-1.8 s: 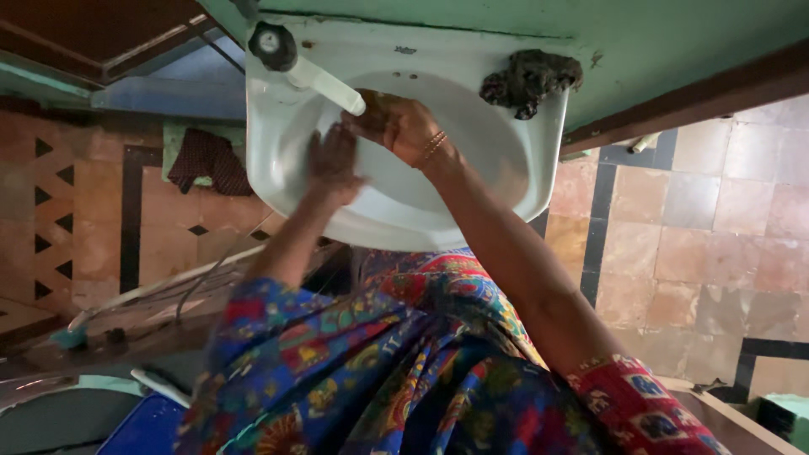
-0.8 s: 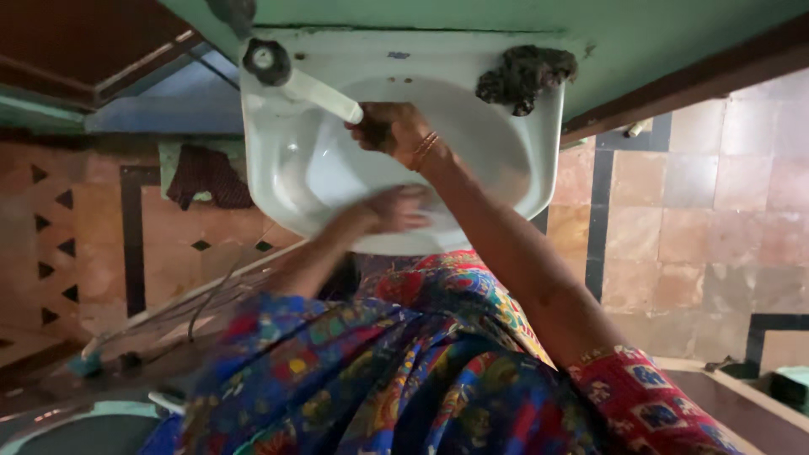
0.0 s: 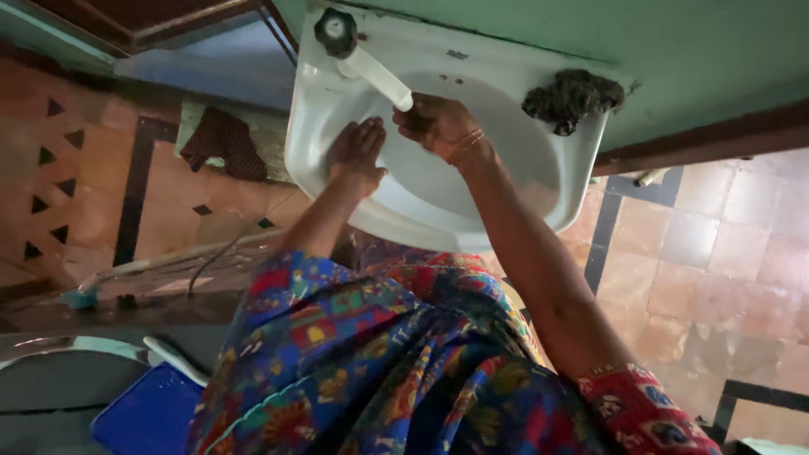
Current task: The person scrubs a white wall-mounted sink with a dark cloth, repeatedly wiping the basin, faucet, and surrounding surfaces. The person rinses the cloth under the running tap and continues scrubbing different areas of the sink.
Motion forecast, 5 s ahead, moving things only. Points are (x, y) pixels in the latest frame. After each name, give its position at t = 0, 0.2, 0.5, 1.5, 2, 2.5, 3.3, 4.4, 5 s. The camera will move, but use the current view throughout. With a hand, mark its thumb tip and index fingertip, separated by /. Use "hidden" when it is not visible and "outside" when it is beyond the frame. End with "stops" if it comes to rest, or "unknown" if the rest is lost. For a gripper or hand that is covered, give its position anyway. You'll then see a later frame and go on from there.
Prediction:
left hand: (380, 177)/(371, 138) (438, 208)/(441, 180) (422, 192)/(421, 160) (417, 203)/(410, 168) (414, 192)/(413, 154) (413, 180)/(400, 123) (428, 114)/(391, 49) (393, 110)/(384, 60) (422, 112)/(410, 63)
right hand: (419, 99)/(404, 98) (402, 104)/(383, 106) (416, 156)/(408, 156) (445, 94)/(406, 82) (444, 96)/(411, 87) (398, 123)/(394, 109) (388, 10)/(398, 34) (429, 96)/(408, 97) (428, 97)/(409, 99)

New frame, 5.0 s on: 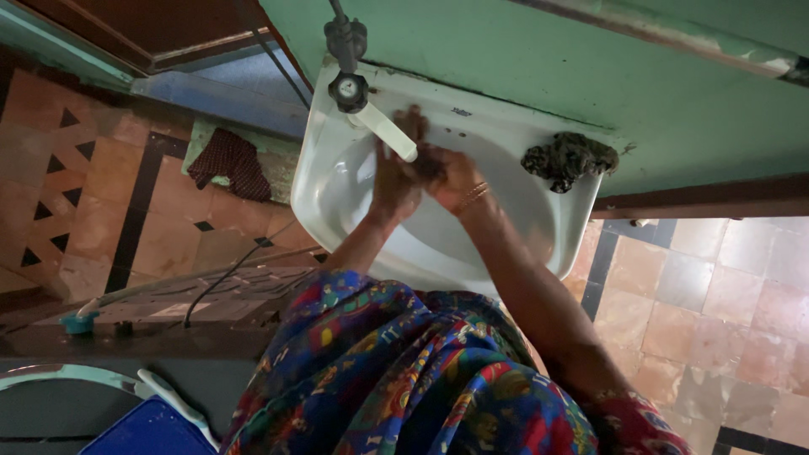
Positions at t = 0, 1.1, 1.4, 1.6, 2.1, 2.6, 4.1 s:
left hand: (424, 158)/(415, 114) (444, 176)/(448, 131) (462, 166)/(467, 136) (428, 150)/(427, 123) (440, 155)/(443, 129) (414, 170)/(392, 129) (395, 146)/(383, 130)
right hand: (430, 145)/(412, 145) (508, 150)/(487, 145) (450, 155)/(436, 159) (440, 153)/(419, 148) (429, 141)/(413, 137) (420, 138)/(400, 133) (433, 110)/(419, 112)

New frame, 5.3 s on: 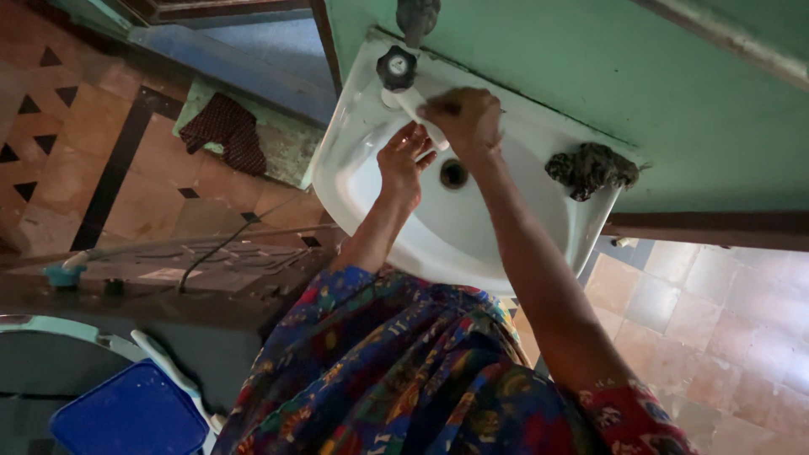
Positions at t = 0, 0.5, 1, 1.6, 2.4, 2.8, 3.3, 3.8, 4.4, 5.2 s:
left hand: (420, 131)/(420, 123) (435, 142)/(432, 135) (436, 142)/(436, 140) (408, 101)/(380, 74) (423, 76)/(416, 48) (415, 84)/(398, 64) (419, 133)/(383, 86) (367, 120)/(383, 68) (372, 139)/(380, 100) (410, 218)/(403, 175)
right hand: (423, 109)/(431, 100) (413, 88)/(419, 80) (453, 123)/(436, 115) (452, 136)/(444, 134) (462, 58)/(447, 51) (459, 126)/(441, 125) (448, 144)/(439, 137) (423, 101)/(408, 107) (475, 107)/(459, 103) (416, 192)/(414, 201)

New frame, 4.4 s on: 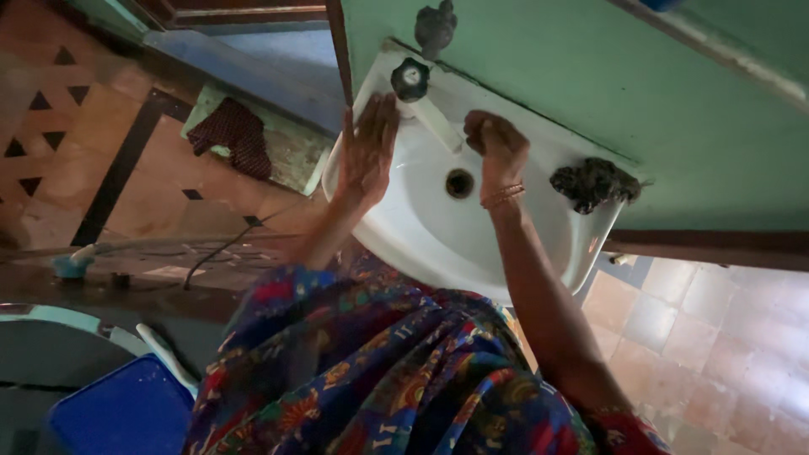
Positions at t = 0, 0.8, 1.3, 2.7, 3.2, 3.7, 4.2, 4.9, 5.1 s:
left hand: (379, 147)/(390, 110) (410, 226)/(406, 184) (480, 273)/(487, 235) (444, 239)/(447, 201) (465, 258)/(469, 223) (505, 264)/(510, 221) (476, 258)/(482, 216) (456, 250)/(453, 207) (492, 279)/(489, 238)
right hand: (482, 123)/(467, 118) (418, 201)/(416, 210) (500, 229)/(489, 225) (459, 152)/(455, 159) (620, 203)/(607, 198) (586, 246)/(579, 239) (562, 243)/(554, 239) (556, 245)/(547, 238) (554, 245)/(545, 240)

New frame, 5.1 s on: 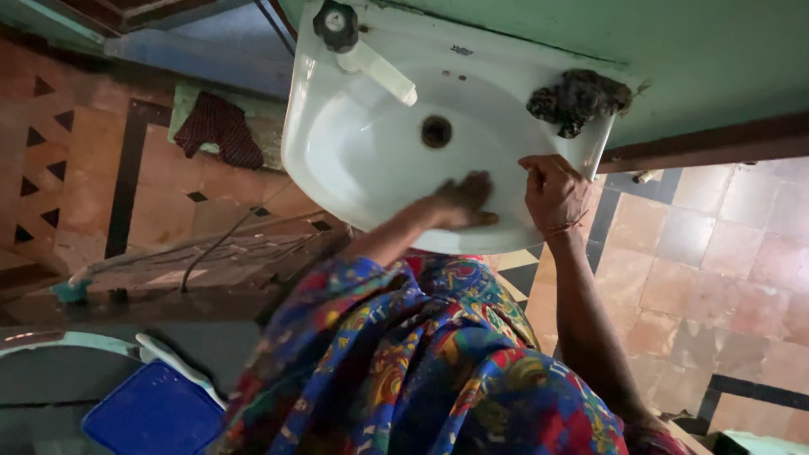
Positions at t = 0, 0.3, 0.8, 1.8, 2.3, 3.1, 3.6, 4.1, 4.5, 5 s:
dark scrubbing cloth: (579, 100) (579, 100) (579, 100) (579, 100) (579, 100) (559, 99) (551, 165) (549, 109) (533, 89) (556, 103)
left hand: (485, 218)/(476, 178) (399, 179)/(387, 128) (384, 169)/(373, 117) (452, 236)/(439, 228) (438, 228)/(435, 212) (510, 258)/(514, 201) (530, 265)/(560, 215) (512, 238)/(521, 186) (403, 179)/(387, 132) (400, 178)/(383, 134)
right hand: (535, 165)/(525, 162) (534, 165)/(525, 161) (533, 166)/(524, 163) (531, 166)/(521, 162) (534, 164)/(524, 161) (564, 113)/(571, 82) (558, 173)/(561, 156) (552, 124)/(560, 105) (543, 90)/(545, 77) (567, 107)/(565, 87)

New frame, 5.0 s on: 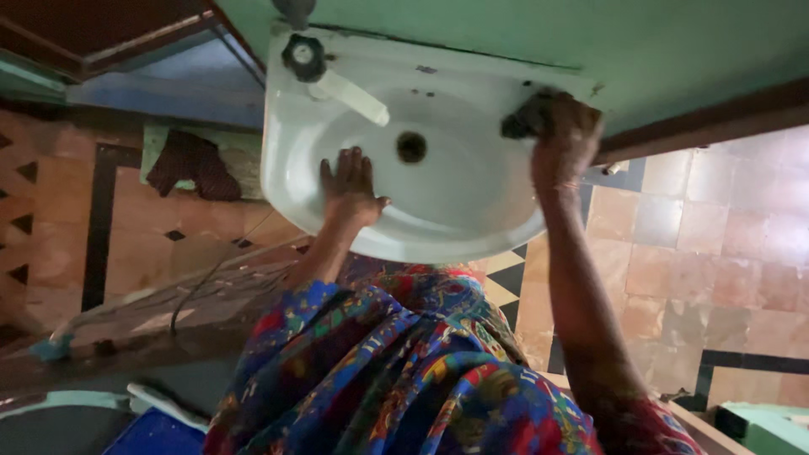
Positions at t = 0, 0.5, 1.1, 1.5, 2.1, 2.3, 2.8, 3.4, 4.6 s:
dark scrubbing cloth: (531, 116) (374, 69) (489, 94) (345, 59) (448, 72) (374, 51) (517, 103) (524, 119) (427, 221)
right hand: (542, 117)/(538, 99) (383, 84)/(375, 65) (498, 96)/(497, 79) (346, 76)/(333, 55) (449, 69)/(448, 51) (386, 55)/(376, 42) (541, 105)/(530, 82) (549, 121)/(551, 102) (440, 232)/(433, 215)

